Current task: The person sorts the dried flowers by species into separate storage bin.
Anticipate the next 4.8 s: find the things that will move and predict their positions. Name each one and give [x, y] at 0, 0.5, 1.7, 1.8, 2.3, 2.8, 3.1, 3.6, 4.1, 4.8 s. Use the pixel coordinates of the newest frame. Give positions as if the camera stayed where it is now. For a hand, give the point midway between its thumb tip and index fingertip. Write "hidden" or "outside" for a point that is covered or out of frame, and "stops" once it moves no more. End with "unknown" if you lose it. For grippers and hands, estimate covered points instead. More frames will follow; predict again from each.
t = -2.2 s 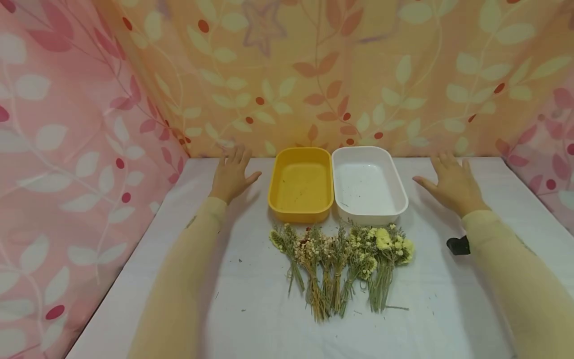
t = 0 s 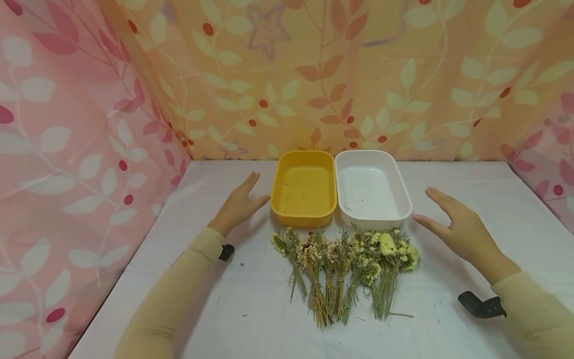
left hand: [263, 184] [261, 187] [270, 197] stops
right hand: [423, 203] [426, 218] [413, 255] [412, 257] [405, 263] [397, 272] [394, 272] [393, 273] [393, 273] [397, 269]

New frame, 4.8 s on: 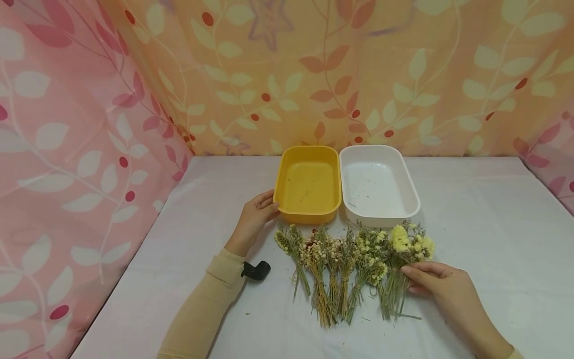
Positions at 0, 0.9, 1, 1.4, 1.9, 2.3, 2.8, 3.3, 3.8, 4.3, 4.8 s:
yellow dried flower bouquet: [405, 258] [424, 250] [423, 248] [414, 232] [403, 214] [398, 198] [388, 183] [377, 176] [369, 175] [368, 177] [365, 182]
right hand: [404, 269] [418, 263] [418, 261] [410, 245] [400, 224] [394, 207] [384, 190] [373, 182] [365, 180] [366, 183] [362, 188]

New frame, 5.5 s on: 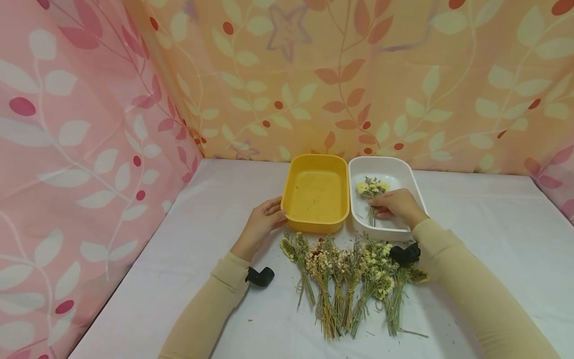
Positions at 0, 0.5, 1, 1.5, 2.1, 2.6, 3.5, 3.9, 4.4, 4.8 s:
right hand: [369, 202] [371, 203] [379, 197] [383, 206] [392, 223] [401, 244] [410, 278] [411, 280] [408, 283] [403, 291]

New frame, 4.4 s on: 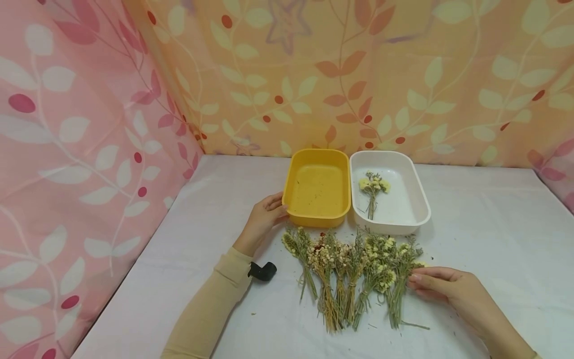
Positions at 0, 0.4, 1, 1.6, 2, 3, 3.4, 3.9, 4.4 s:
yellow dried flower bouquet: [401, 277] [401, 277] [400, 276] [402, 277] [404, 275] [416, 270] stops
yellow dried flower bouquet: hidden hidden hidden [389, 267] [389, 267] [389, 267] [393, 268] [395, 269] [410, 271]
right hand: [410, 277] [405, 285] [398, 286] [401, 287] [404, 285] [415, 280] stops

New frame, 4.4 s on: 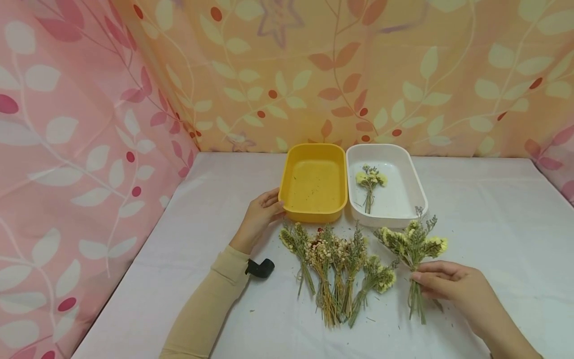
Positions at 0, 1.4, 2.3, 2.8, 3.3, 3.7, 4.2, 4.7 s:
yellow dried flower bouquet: [415, 261] [405, 270] [408, 268] [410, 267] [412, 247] [414, 231] [407, 201] [403, 183]

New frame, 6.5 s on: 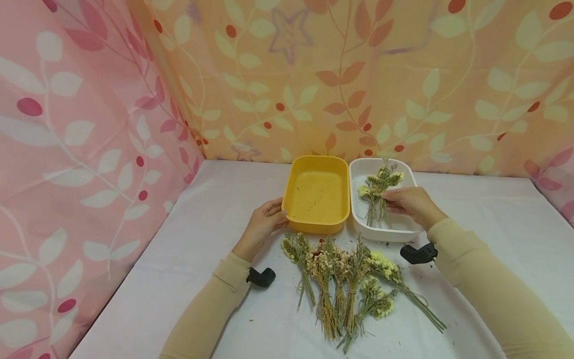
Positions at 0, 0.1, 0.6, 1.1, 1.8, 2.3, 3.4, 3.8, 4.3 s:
right hand: [378, 194] [378, 195] [376, 200] [377, 200] [383, 199] [383, 198] [402, 230] [405, 246] [410, 268]

